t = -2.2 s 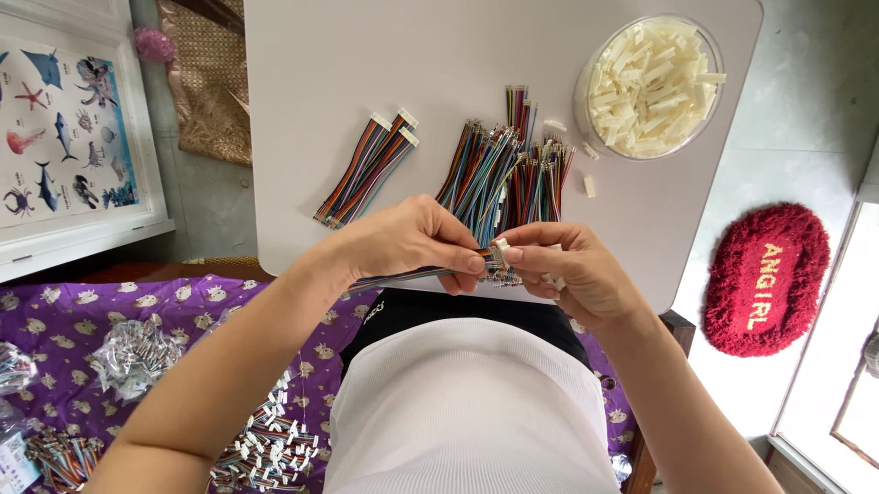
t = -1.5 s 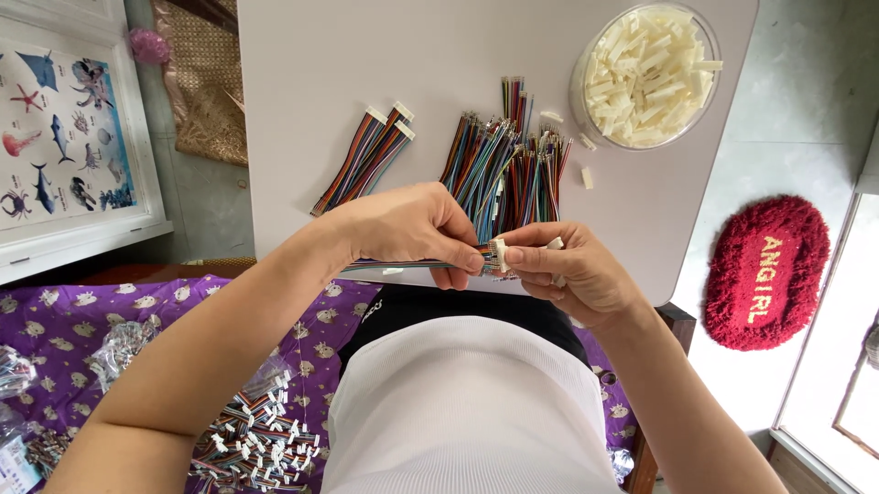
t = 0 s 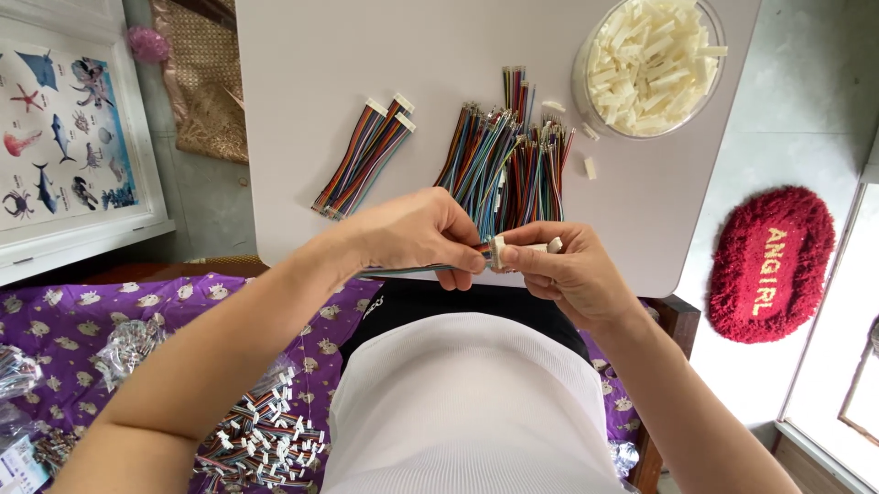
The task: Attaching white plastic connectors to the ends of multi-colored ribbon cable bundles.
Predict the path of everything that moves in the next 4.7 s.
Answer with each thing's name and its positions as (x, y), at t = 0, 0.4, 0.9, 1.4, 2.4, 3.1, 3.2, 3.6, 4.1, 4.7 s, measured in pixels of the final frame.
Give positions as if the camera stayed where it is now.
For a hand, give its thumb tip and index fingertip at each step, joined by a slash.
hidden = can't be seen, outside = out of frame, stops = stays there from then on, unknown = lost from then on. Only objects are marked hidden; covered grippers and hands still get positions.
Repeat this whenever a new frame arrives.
multi-colored ribbon cable: (423, 268) (446, 263) (482, 232) (361, 169) (335, 134) stops
white plastic connector: (497, 251) (495, 251) (503, 227) (454, 174) (371, 87) stops
multi-colored ribbon cable: hidden hidden hidden hidden hidden (469, 170) (474, 168) (529, 212) (548, 160) (520, 182)
handful of white connectors: (554, 247) (550, 251) (553, 237) (573, 215) (495, 254) (526, 264) (529, 265) (571, 291) (592, 271) (579, 276)
left hand: (482, 266)/(488, 267) (486, 264)/(490, 271) (490, 235)/(485, 254) (390, 145)/(390, 141) (466, 227)/(469, 216) (462, 229)/(453, 209) (485, 244)/(496, 226) (427, 168)/(443, 173) (548, 254)/(559, 236) (543, 212)/(554, 211)
right hand: (501, 254)/(497, 239) (499, 257)/(497, 242) (498, 234)/(503, 219) (526, 197)/(521, 189) (482, 213)/(461, 230) (487, 231)/(474, 233) (487, 246)/(477, 244) (547, 272)/(541, 279) (543, 263)/(542, 270) (527, 279)/(536, 286)

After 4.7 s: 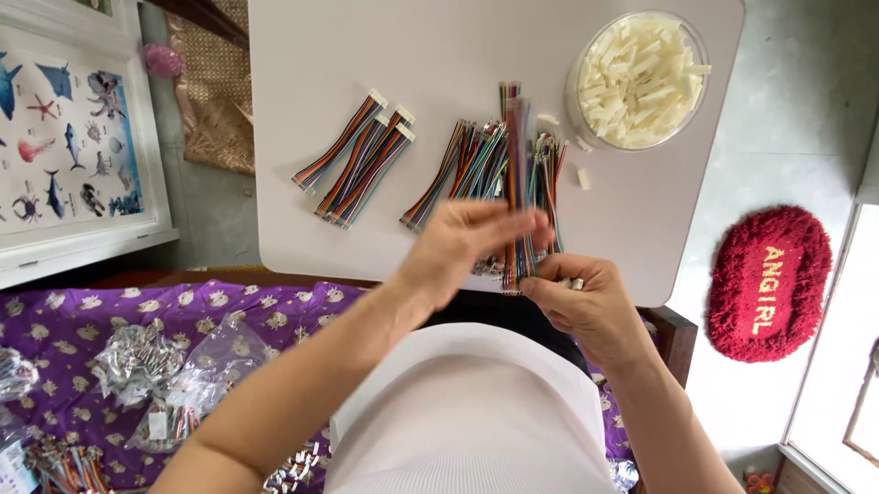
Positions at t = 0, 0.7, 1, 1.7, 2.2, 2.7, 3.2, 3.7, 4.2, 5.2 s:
multi-colored ribbon cable: (516, 192) (484, 277) (482, 274) (476, 275) (473, 275) (467, 280) (457, 277) (438, 269) stops
white plastic connector: hidden hidden hidden hidden hidden (537, 228) (507, 241) (523, 256) stops
handful of white connectors: (573, 284) (571, 255) (570, 259) (551, 254) (543, 262) (559, 269) (547, 281) (577, 286) stops
left hand: (537, 220)/(548, 220) (546, 242)/(549, 246) (534, 236)/(543, 237) (529, 232)/(536, 233) (520, 233)/(529, 236) (513, 263)/(522, 262) (506, 260)/(515, 264) (506, 266)/(505, 268) (502, 270)/(504, 272) (500, 272)/(499, 277)
right hand: (523, 286)/(532, 294) (561, 201)/(536, 201) (563, 202)/(531, 211) (538, 206)/(521, 210) (531, 211)/(512, 215) (537, 238)/(522, 212) (515, 240)/(504, 235) (532, 263)/(517, 245) (532, 269)/(521, 246) (532, 263)/(517, 240)

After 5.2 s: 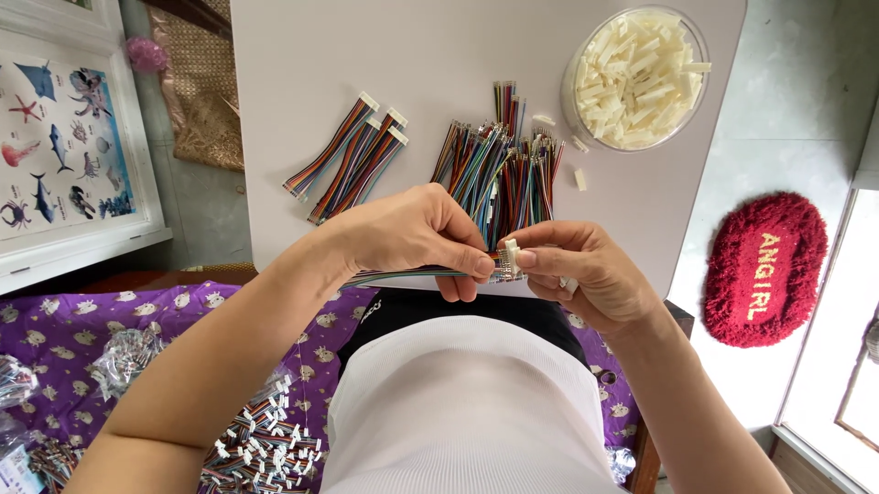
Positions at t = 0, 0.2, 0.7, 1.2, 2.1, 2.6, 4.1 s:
multi-colored ribbon cable: (422, 270) (421, 269) (423, 265) (432, 266) (451, 252) (443, 277) (421, 284)
white plastic connector: (511, 254) (510, 254) (512, 254) (511, 247) (511, 253) (504, 253) (495, 264)
handful of white connectors: (566, 283) (566, 285) (569, 283) (556, 251) (551, 254) (544, 260) (538, 261)
left hand: (489, 273)/(489, 277) (491, 270)/(488, 276) (490, 265)/(495, 271) (492, 257)/(492, 265) (491, 262)/(485, 279) (494, 266)/(495, 288) (475, 259)/(473, 267)
right hand: (523, 261)/(508, 237) (520, 264)/(505, 241) (522, 263)/(509, 240) (515, 255)/(512, 233) (515, 260)/(509, 245) (503, 263)/(505, 247) (498, 271)/(492, 254)

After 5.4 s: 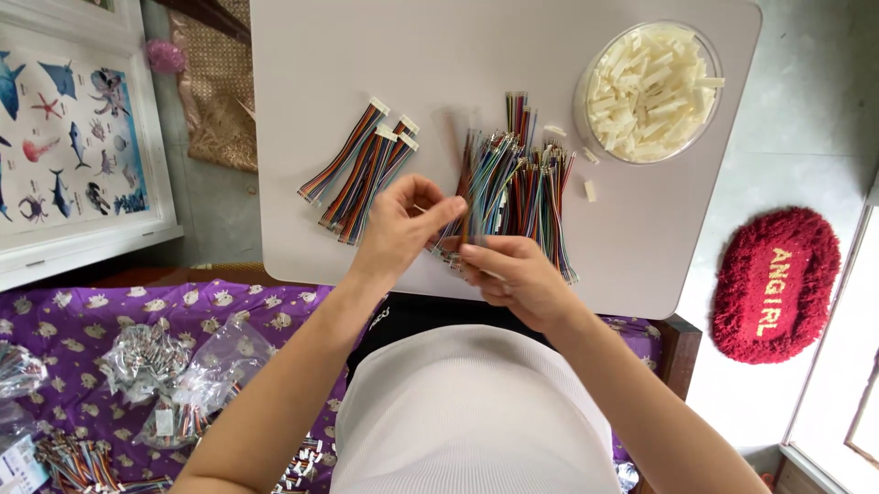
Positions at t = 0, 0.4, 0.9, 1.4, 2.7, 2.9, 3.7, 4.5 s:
multi-colored ribbon cable: (467, 185) (500, 176) (477, 255) (465, 279) (464, 279) (462, 284) (442, 271) (438, 269)
handful of white connectors: hidden hidden hidden hidden (557, 285) (562, 280) (575, 289) (577, 287)
left hand: (462, 201)/(446, 202) (505, 245)/(511, 242) (518, 186)/(525, 196) (521, 238)/(526, 243) (508, 255)/(520, 253) (515, 272)/(525, 269) (506, 272)/(510, 268) (503, 266)/(505, 267)
right hand: (462, 247)/(451, 255) (493, 270)/(487, 276) (527, 264)/(509, 263) (534, 215)/(518, 213) (526, 250)/(514, 237) (529, 252)/(518, 224) (537, 265)/(524, 245) (534, 262)/(519, 243)

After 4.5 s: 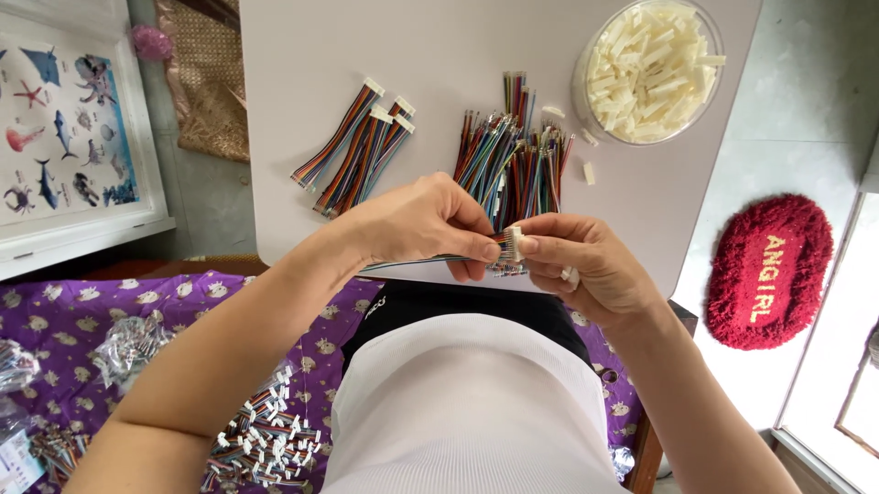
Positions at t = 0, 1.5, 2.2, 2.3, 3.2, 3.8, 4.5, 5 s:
multi-colored ribbon cable: (429, 258) (446, 256) (442, 267) (454, 266) (417, 218) (392, 176) stops
white plastic connector: (515, 243) (502, 251) (503, 255) (503, 249) (479, 188) (434, 134) stops
handful of white connectors: (569, 274) hidden hidden hidden hidden (537, 265) hidden hidden
left hand: (493, 253)/(496, 255) (484, 258)/(491, 269) (477, 247)/(483, 260) (487, 245)/(490, 258) (460, 189)/(469, 215) (461, 204)/(447, 209) (482, 151)/(497, 145) (466, 106)/(484, 105)
right hand: (525, 249)/(510, 231) (491, 257)/(491, 245) (500, 260)/(497, 244) (498, 257)/(495, 240) (506, 222)/(503, 209) (509, 216)/(496, 218) (496, 260)/(487, 257) (488, 280)/(477, 271)

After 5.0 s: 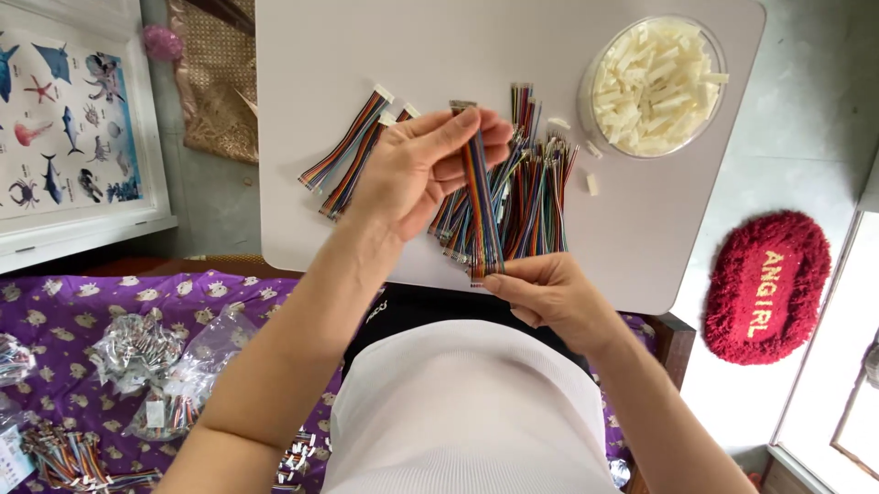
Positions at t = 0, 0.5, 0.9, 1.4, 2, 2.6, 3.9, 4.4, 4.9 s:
multi-colored ribbon cable: (477, 195) (491, 259) (490, 253) (466, 268) (456, 272) (446, 265) (444, 260) stops
white plastic connector: hidden hidden hidden (546, 211) (509, 240) (516, 248) stops
handful of white connectors: hidden (559, 257) (567, 266) (549, 250) (556, 272) (554, 277) (569, 279) (574, 270) (573, 269)
left hand: (474, 116)/(492, 115) (534, 231)/(542, 238) (524, 226)/(535, 226) (504, 247)/(513, 245) (504, 264)/(508, 263) (500, 264)/(502, 262) (511, 267)/(512, 264) (510, 267)/(512, 264) (504, 259)/(508, 259)
right hand: (490, 286)/(480, 277) (554, 198)/(526, 205) (570, 199)/(530, 186) (543, 215)/(530, 201) (520, 256)/(510, 239) (531, 254)/(517, 236) (543, 259)/(527, 242) (536, 260)/(527, 240) (533, 259)/(523, 240)

